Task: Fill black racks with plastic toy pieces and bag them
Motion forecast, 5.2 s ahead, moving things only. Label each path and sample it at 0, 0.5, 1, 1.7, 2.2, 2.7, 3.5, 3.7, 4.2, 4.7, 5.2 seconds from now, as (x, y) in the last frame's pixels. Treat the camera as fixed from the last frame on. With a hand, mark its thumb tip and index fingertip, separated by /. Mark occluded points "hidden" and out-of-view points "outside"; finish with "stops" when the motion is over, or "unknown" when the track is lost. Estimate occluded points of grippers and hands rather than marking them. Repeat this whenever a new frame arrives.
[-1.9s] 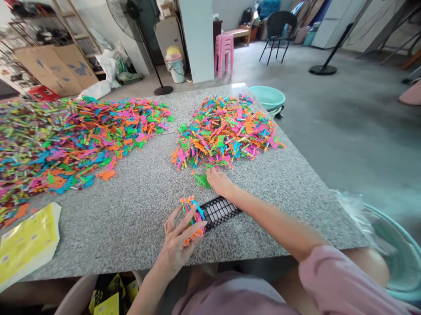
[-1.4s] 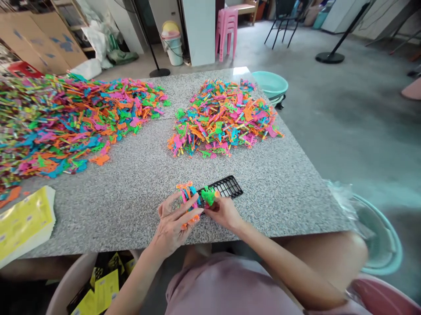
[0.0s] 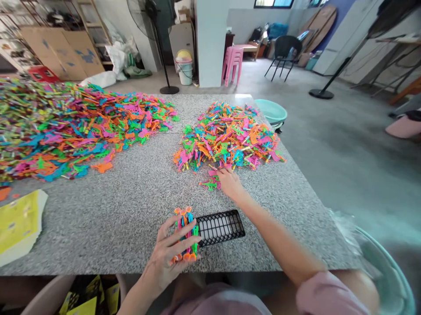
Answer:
black plastic rack: (212, 229) (213, 231) (212, 230) (211, 227) (214, 227) (211, 225) (210, 225) (209, 226) (210, 228) (203, 225) (203, 220)
pink and green plastic toy: (212, 183) (212, 187) (208, 187) (221, 227) (201, 213) (191, 212) hidden hidden hidden hidden hidden
pink and green plastic toy: hidden hidden (225, 179) (225, 179) (225, 179) (225, 179) (209, 202) stops
left hand: (197, 252)/(200, 238) (197, 252)/(200, 239) (198, 252)/(201, 237) (199, 250)/(199, 236) (198, 249)/(200, 235) (198, 249)/(200, 235) (193, 249)/(197, 238) (193, 250)/(196, 238) (193, 249)/(196, 237) (189, 248)/(190, 238) (191, 243)/(163, 216)
right hand: (221, 179)/(213, 175) (218, 185)/(214, 183) (210, 198)/(210, 193) (213, 228)/(214, 228) (194, 222)/(193, 218) (191, 221)/(185, 211) (212, 193)/(203, 191) (200, 194)/(192, 196) (191, 220)/(188, 222) (188, 222)/(176, 216) (186, 195)/(179, 200)

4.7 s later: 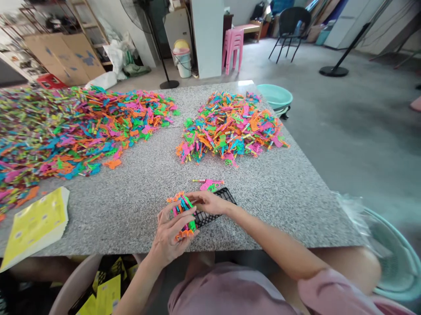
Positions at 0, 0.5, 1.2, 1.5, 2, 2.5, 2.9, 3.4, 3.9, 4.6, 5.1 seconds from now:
pink and green plastic toy: (210, 185) (210, 185) (216, 199) (219, 205) (217, 197) (207, 220) (206, 210) (193, 219) (195, 225) hidden hidden
pink and green plastic toy: hidden hidden hidden hidden hidden hidden hidden hidden hidden (224, 170) (220, 181)
left hand: (194, 230)/(195, 221) (197, 226)/(169, 204) (196, 238)/(199, 214) (192, 233)/(200, 216) (190, 228)/(197, 218) (193, 229)/(196, 223) (192, 228)/(194, 225) (195, 226)/(195, 217) (197, 227)/(199, 213) (193, 225)/(196, 212) (190, 227)/(192, 214)
right hand: (193, 209)/(181, 204) (190, 185)/(183, 190) (201, 179)/(198, 178) (231, 200)/(230, 202) (210, 202)/(207, 199) (206, 220)/(204, 218) (202, 222)/(202, 220) (200, 222)/(198, 220) (199, 225)/(195, 220) (228, 175)/(231, 173) (224, 175)/(221, 177)

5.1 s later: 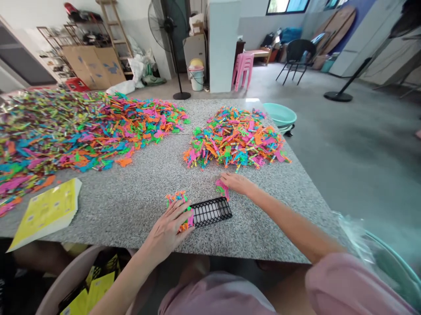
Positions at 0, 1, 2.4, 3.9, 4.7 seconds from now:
pink and green plastic toy: (222, 187) (190, 199) hidden hidden hidden
pink plastic toy: hidden hidden (223, 204) (192, 215) (192, 217)
blue and green plastic toy: hidden hidden (235, 181) (226, 175) (198, 196)
right hand: (225, 182)/(223, 183) (189, 205)/(187, 205) (206, 217)/(210, 215) (234, 185)/(230, 185) (196, 206)/(191, 197)

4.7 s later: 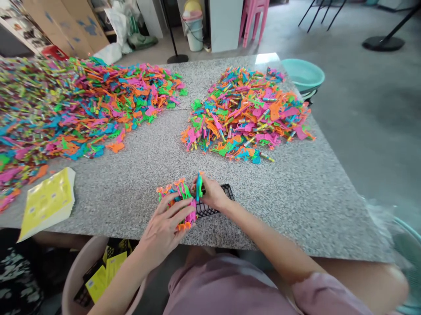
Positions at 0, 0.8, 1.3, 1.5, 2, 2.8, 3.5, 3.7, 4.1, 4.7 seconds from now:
blue and green plastic toy: (199, 187) (189, 191) (188, 196) hidden hidden hidden hidden hidden hidden hidden
blue and green plastic toy: (252, 156) (252, 156) (263, 167) (268, 171) (220, 200) (194, 208) (189, 215) (188, 217) (190, 215) hidden
green and orange plastic toy: hidden hidden hidden hidden hidden hidden (219, 152) (220, 154) (216, 184) (191, 189)
left hand: (187, 221)/(196, 209) (191, 217)/(195, 207) (191, 218)/(198, 203) (191, 217)/(196, 205) (190, 218)/(194, 211) (194, 215)/(199, 203) (190, 218)/(195, 205) (188, 220)/(195, 205) (186, 221)/(193, 206) (192, 222)/(197, 207)

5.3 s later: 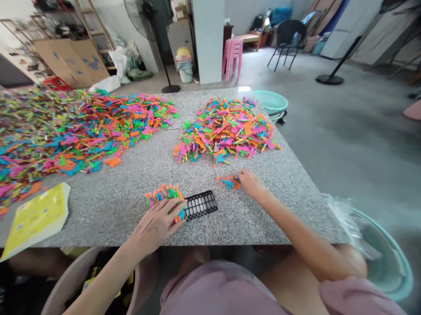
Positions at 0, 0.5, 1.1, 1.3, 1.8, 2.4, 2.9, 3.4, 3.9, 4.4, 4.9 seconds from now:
blue and orange plastic toy: (230, 182) (205, 200) (185, 211) (182, 213) (178, 213) hidden hidden hidden hidden hidden hidden
blue and orange plastic toy: (220, 157) (220, 157) (220, 157) (220, 157) (221, 173) (212, 183) (188, 196) (181, 201) (180, 196) hidden hidden
green plastic toy: hidden hidden hidden hidden hidden (223, 171) (223, 171) (223, 171) (210, 180) (188, 210) (185, 210)
left hand: (183, 217)/(189, 202) (184, 218)/(189, 206) (182, 218)/(188, 195) (188, 217)/(189, 203) (182, 221)/(187, 209) (180, 222)/(185, 209) (179, 222)/(185, 213) (180, 219)/(187, 207) (182, 217)/(187, 201) stops
right hand: (248, 180)/(242, 180) (194, 216)/(193, 214) (192, 216)/(186, 214) (196, 211)/(193, 203) (227, 180)/(229, 174) (213, 184)/(211, 183) (191, 202)/(185, 201) (190, 203)/(187, 196) (206, 201)/(208, 201) (194, 218)/(189, 217) (219, 164)/(220, 156)

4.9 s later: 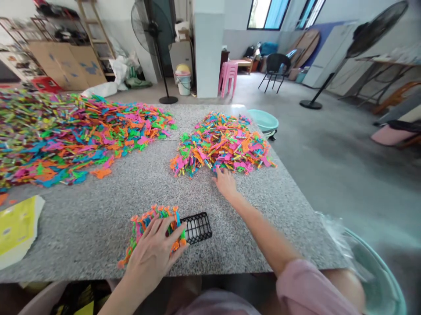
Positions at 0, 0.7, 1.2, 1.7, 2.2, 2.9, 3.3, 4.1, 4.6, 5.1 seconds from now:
pink and blue plastic toy: (216, 170) (205, 177) (210, 200) (191, 214) (181, 213) hidden hidden hidden hidden hidden
pink and orange plastic toy: hidden hidden hidden hidden hidden hidden (216, 185) (187, 234) (185, 239) (184, 237)
orange plastic toy: hidden hidden hidden hidden hidden hidden hidden hidden (198, 157) (225, 201)
right hand: (217, 180)/(218, 172) (212, 175)/(209, 176) (207, 216)/(209, 215) (187, 218)/(184, 215) (182, 219)/(180, 217) (210, 169)/(208, 163) (207, 196)/(206, 195) (190, 244)/(187, 239) (203, 167)/(201, 161) (230, 191)/(230, 190)

